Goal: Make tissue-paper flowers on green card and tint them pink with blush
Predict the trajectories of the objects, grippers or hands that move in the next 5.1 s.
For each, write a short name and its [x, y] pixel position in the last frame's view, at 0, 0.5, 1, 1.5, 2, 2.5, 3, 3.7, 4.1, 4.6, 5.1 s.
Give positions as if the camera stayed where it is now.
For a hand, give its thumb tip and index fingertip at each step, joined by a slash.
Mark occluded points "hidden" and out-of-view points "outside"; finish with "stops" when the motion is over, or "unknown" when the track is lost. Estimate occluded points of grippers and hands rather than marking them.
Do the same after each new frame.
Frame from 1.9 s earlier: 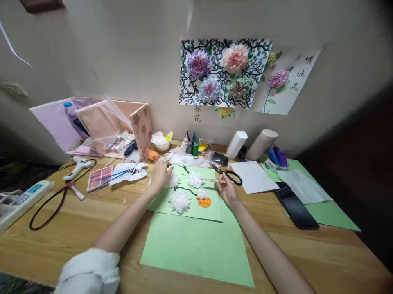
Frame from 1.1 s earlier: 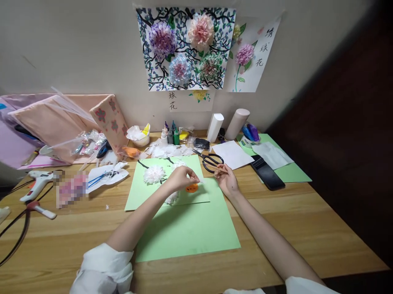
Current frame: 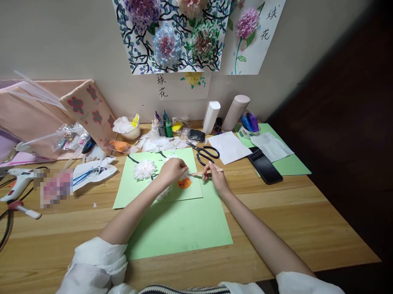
left hand: [186, 168]/[186, 170] [170, 172]/[173, 177] [168, 173]/[172, 178] [170, 172]/[172, 177] [169, 173]/[173, 177] [170, 172]/[173, 176] [168, 173]/[173, 177] [169, 173]/[174, 177] [170, 173]/[175, 177] [165, 149]/[167, 145] [166, 151]/[167, 146]
right hand: [211, 161]/[205, 172] [207, 162]/[203, 173] [207, 164]/[202, 174] [205, 164]/[201, 174] [202, 166]/[198, 177] [210, 165]/[204, 176] [207, 166]/[201, 177] [208, 167]/[201, 178] [203, 166]/[198, 177] [216, 161]/[209, 172] [214, 161]/[208, 173]

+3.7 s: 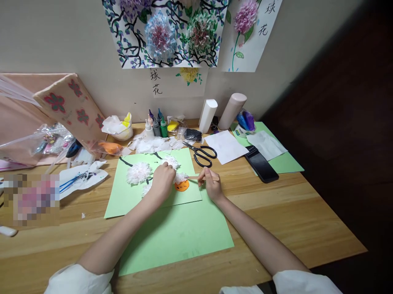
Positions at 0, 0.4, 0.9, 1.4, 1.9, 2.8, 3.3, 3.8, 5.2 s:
wooden craft stick: [201, 178] [199, 178] [205, 173] [205, 175] [205, 175] [202, 177] [189, 191] [190, 197] [189, 181]
white tissue square: hidden hidden hidden hidden hidden [154, 152] [166, 196] [170, 189] [176, 179]
left hand: [166, 177]/[171, 180] [167, 177]/[172, 180] [161, 151]/[163, 147] [162, 153]/[163, 147] [159, 148]/[162, 146] [161, 151]/[166, 150] [169, 185]/[169, 194] [173, 181]/[174, 186] [173, 172]/[166, 185]
right hand: [207, 169]/[200, 181] [202, 168]/[197, 180] [215, 162]/[208, 174] [213, 163]/[207, 175] [212, 164]/[207, 176] [209, 171]/[203, 182] [189, 189]/[187, 196] [192, 199]/[189, 204] [187, 172]/[189, 184]

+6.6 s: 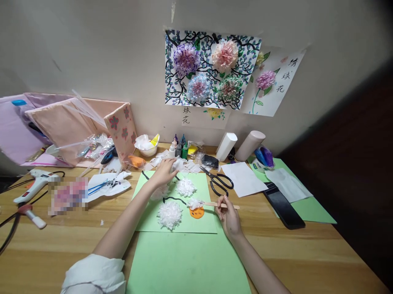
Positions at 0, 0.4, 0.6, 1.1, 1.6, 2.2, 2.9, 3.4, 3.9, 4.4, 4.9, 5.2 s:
wooden craft stick: [219, 205] [223, 206] [220, 211] [213, 215] [209, 213] [206, 217] [205, 216] [209, 219] [218, 212] [207, 223] [202, 214] [205, 216]
white tissue square: hidden [200, 216] [192, 216] [190, 216] [194, 209] [192, 207] [195, 205] hidden hidden hidden hidden hidden
white tissue square: hidden hidden hidden hidden hidden hidden hidden hidden hidden [188, 190] [187, 213] [188, 208]
left hand: [178, 169]/[178, 160] [195, 211]/[200, 219] [188, 212]/[191, 217] [188, 213]/[185, 220] [188, 208]/[192, 214] [189, 206]/[191, 211] [190, 204]/[187, 208] [183, 185]/[183, 186] [185, 181]/[185, 178] [191, 178]/[193, 185] [198, 203]/[190, 214] [198, 198]/[188, 206]
right hand: [225, 195]/[220, 206] [233, 196]/[225, 208] [229, 200]/[221, 215] [220, 206]/[211, 220] [212, 208]/[206, 217] [208, 216]/[203, 226] [206, 213]/[201, 223] [216, 212]/[210, 227] [228, 203]/[219, 216] [212, 218]/[206, 231] [206, 213]/[201, 223] [212, 217]/[206, 227]

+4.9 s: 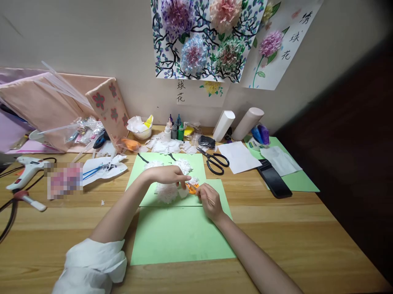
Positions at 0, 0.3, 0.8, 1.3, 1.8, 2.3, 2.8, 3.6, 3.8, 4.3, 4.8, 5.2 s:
wooden craft stick: [198, 190] [201, 192] [197, 193] [199, 188] [198, 191] [200, 189] [198, 189] [206, 183] [204, 182] [209, 181] [216, 184] [218, 185]
white tissue square: [183, 190] [184, 185] [186, 186] [191, 182] [190, 182] [191, 182] [191, 184] hidden hidden hidden hidden hidden
white tissue square: hidden hidden hidden hidden hidden hidden hidden hidden hidden [192, 177] [204, 183] [204, 186]
left hand: [194, 180]/[187, 191] [194, 176]/[185, 184] [194, 177]/[183, 185] [191, 171]/[181, 183] [190, 166]/[179, 182] [189, 164]/[177, 182] [188, 164]/[177, 179] [177, 158]/[178, 154] [176, 157]/[177, 153] [200, 173]/[200, 176] [203, 177]/[202, 175] [203, 180]/[199, 180]
right hand: [202, 189]/[197, 198] [207, 191]/[202, 201] [197, 195]/[196, 203] [202, 184]/[201, 196] [201, 188]/[198, 199] [202, 184]/[199, 196] [201, 190]/[200, 201] [203, 184]/[199, 182] [201, 184]/[197, 178] [208, 179]/[210, 182] [207, 184]/[212, 185] [207, 185]/[211, 187]

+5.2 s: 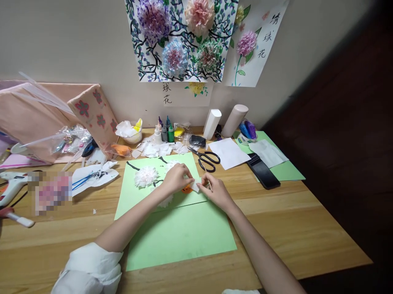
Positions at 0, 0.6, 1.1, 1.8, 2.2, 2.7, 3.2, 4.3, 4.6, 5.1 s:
wooden craft stick: [208, 183] [207, 181] [206, 182] [206, 181] [207, 182] [211, 180] [212, 179] [208, 175] [212, 176] [231, 186]
white tissue square: [195, 185] [189, 180] [187, 180] [188, 179] [188, 179] hidden hidden hidden hidden hidden
white tissue square: hidden hidden hidden hidden hidden hidden hidden [193, 175] [190, 174] [192, 186]
white tissue square: hidden hidden hidden hidden hidden hidden hidden [198, 176] [208, 175] [218, 172]
left hand: [194, 179]/[191, 180] [191, 177]/[188, 178] [190, 169]/[190, 173] [191, 171]/[189, 175] [191, 172]/[189, 174] [172, 156]/[173, 157] [169, 157]/[170, 154] [195, 172]/[193, 170] [193, 171]/[191, 169] [192, 182]/[194, 180]
right hand: [198, 183]/[202, 185] [215, 172]/[203, 184] [213, 170]/[203, 184] [213, 169]/[204, 183] [212, 171]/[204, 187] [221, 168]/[211, 184] [222, 169]/[212, 183] [201, 176]/[205, 176] [204, 174]/[208, 174] [233, 176]/[219, 187]

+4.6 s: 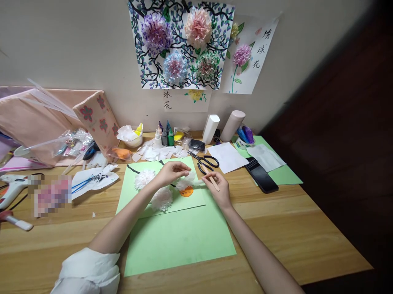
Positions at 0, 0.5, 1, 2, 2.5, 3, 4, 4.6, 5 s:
wooden craft stick: [211, 180] [229, 190] [203, 192] [202, 193] [200, 191] [201, 193] [204, 193] [204, 190] [200, 191]
white tissue square: [189, 177] [192, 189] [189, 186] [190, 186] [190, 185] [190, 186] [190, 185] hidden hidden
white tissue square: [207, 179] [217, 175] stops
left hand: [192, 175]/[190, 172] [191, 185]/[193, 184] [191, 180]/[192, 178] [189, 177]/[191, 174] [190, 177]/[191, 175] [189, 178]/[190, 176] [188, 178]/[191, 176] [195, 185]/[192, 177] [190, 184]/[192, 175]
right hand: [203, 178]/[207, 178] [231, 179]/[218, 190] [204, 186]/[200, 198] [205, 186]/[202, 199] [199, 183]/[198, 196] [203, 187]/[200, 200] [207, 186]/[204, 199] [204, 182]/[201, 194] [205, 185]/[201, 198]

